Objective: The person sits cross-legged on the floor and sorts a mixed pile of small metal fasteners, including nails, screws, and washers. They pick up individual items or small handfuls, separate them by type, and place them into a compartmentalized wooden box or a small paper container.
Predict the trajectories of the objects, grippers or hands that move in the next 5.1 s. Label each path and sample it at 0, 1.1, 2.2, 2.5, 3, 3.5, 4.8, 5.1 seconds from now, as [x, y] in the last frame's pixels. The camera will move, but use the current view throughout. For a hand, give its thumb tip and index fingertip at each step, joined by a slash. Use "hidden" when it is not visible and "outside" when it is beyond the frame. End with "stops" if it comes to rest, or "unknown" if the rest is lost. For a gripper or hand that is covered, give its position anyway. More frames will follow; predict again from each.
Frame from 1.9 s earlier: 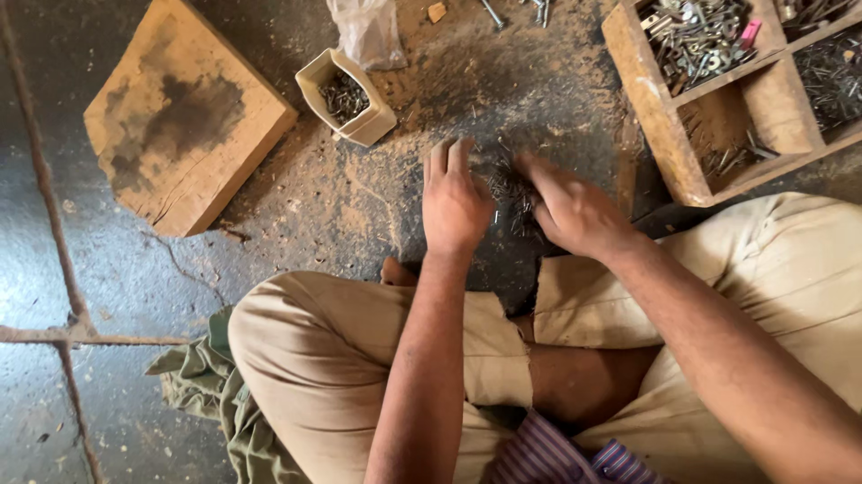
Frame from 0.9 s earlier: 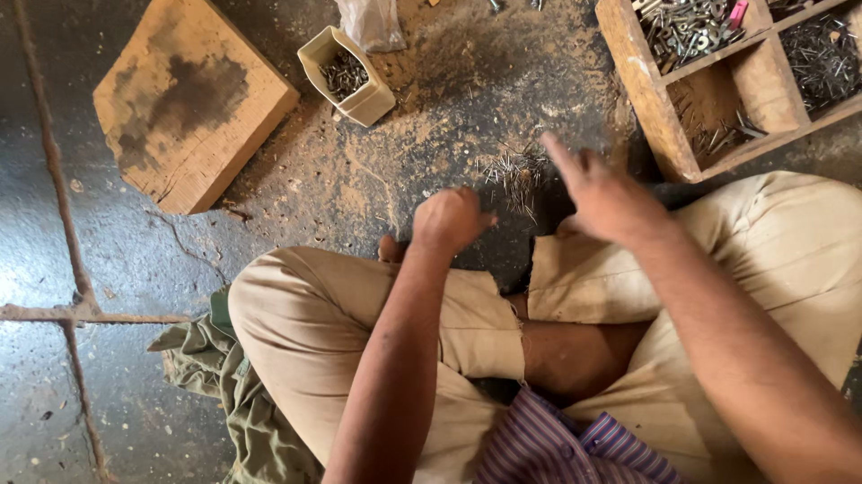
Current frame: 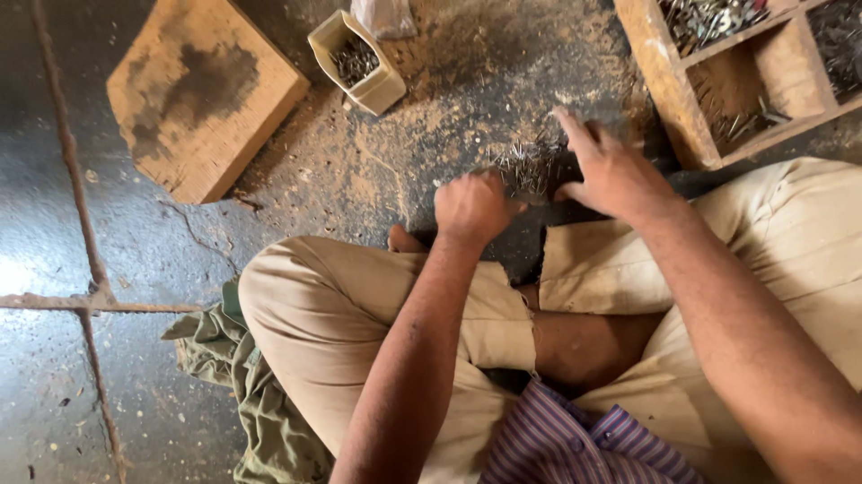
bunch of small dark nails: [531, 168] [526, 160] [517, 162] [512, 157] [513, 163] [514, 166] [512, 156] [500, 170]
left hand: [526, 203]/[494, 185] [512, 190]/[499, 141] [497, 166]/[501, 168] [502, 165]/[495, 150] [502, 162]/[501, 156] [491, 168]/[504, 148] [433, 157]/[480, 149] [439, 157]/[498, 156]
right hand: [558, 189]/[560, 102] [565, 184]/[532, 116] [528, 183]/[514, 122] [547, 162]/[515, 122] [532, 160]/[511, 136] [533, 152]/[510, 128] [505, 163]/[500, 129] [488, 191]/[468, 165]

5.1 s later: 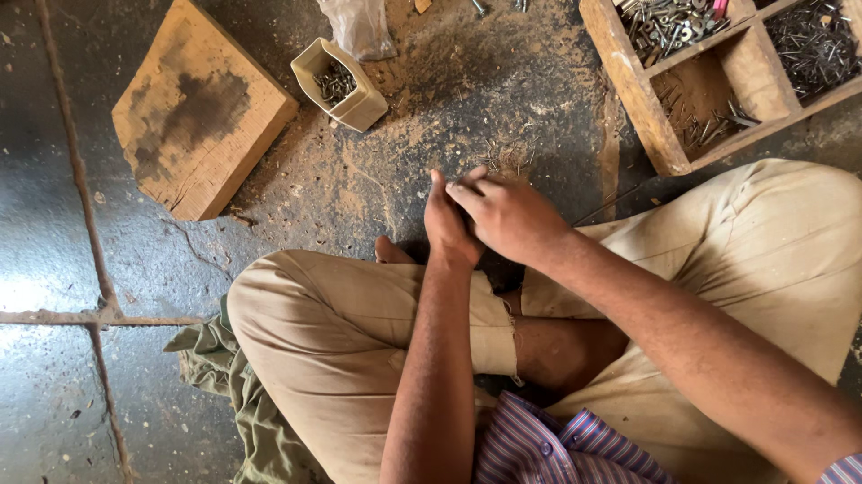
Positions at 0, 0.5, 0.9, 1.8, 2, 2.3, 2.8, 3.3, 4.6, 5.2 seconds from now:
bunch of small dark nails: [484, 184] [467, 206] [439, 203] [427, 223] [427, 229] [460, 235] [466, 234] [466, 230] [455, 216] [453, 217]
left hand: [427, 174]/[483, 172] [451, 170]/[471, 183] [416, 169]/[436, 180] [398, 187]/[426, 202] [400, 196]/[426, 208] [444, 192]/[468, 212] [449, 192]/[481, 209] [445, 191]/[479, 196] [428, 181]/[462, 194] [424, 181]/[462, 194]
right hand: [473, 205]/[453, 181] [545, 127]/[533, 106] [484, 202]/[484, 150] [506, 209]/[501, 183] [509, 213]/[499, 185] [522, 203]/[506, 192] [524, 193]/[508, 183] [481, 231]/[466, 208] [501, 207]/[491, 192] [526, 210]/[514, 202]

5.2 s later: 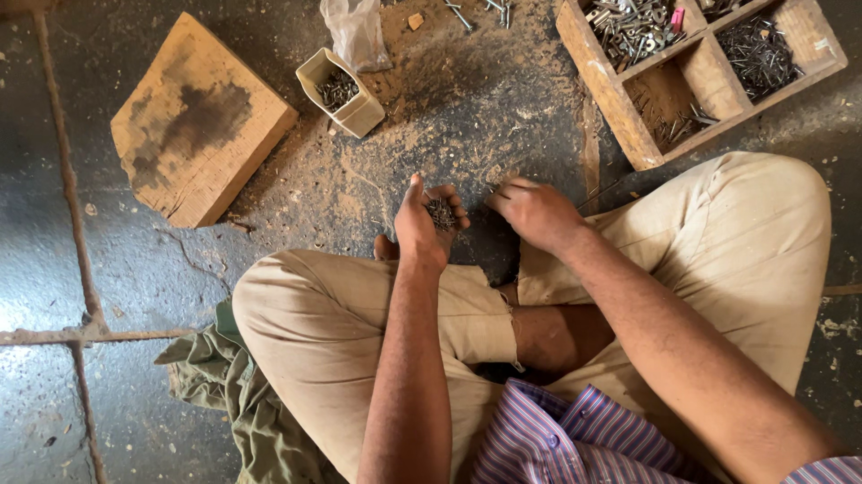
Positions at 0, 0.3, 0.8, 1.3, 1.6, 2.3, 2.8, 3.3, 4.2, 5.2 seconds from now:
bunch of small dark nails: [440, 212] [444, 215] [459, 221] [461, 220] [443, 210] [426, 201] [435, 200] [444, 209] [443, 205] [466, 218]
left hand: [413, 179]/[448, 190] [416, 178]/[453, 192] [441, 181]/[468, 195] [450, 185]/[471, 192] [422, 177]/[449, 189] [399, 173]/[426, 181] [410, 171]/[440, 179] [422, 176]/[453, 187] [421, 172]/[449, 186] [454, 179]/[481, 198]
right hand: [508, 208]/[496, 201] [512, 199]/[500, 190] [498, 190]/[494, 173] [473, 201]/[468, 189] [503, 186]/[488, 179] [515, 220]/[498, 207] [516, 219]/[502, 208] [509, 197]/[499, 188] [551, 202]/[517, 170] [518, 200]/[503, 179]

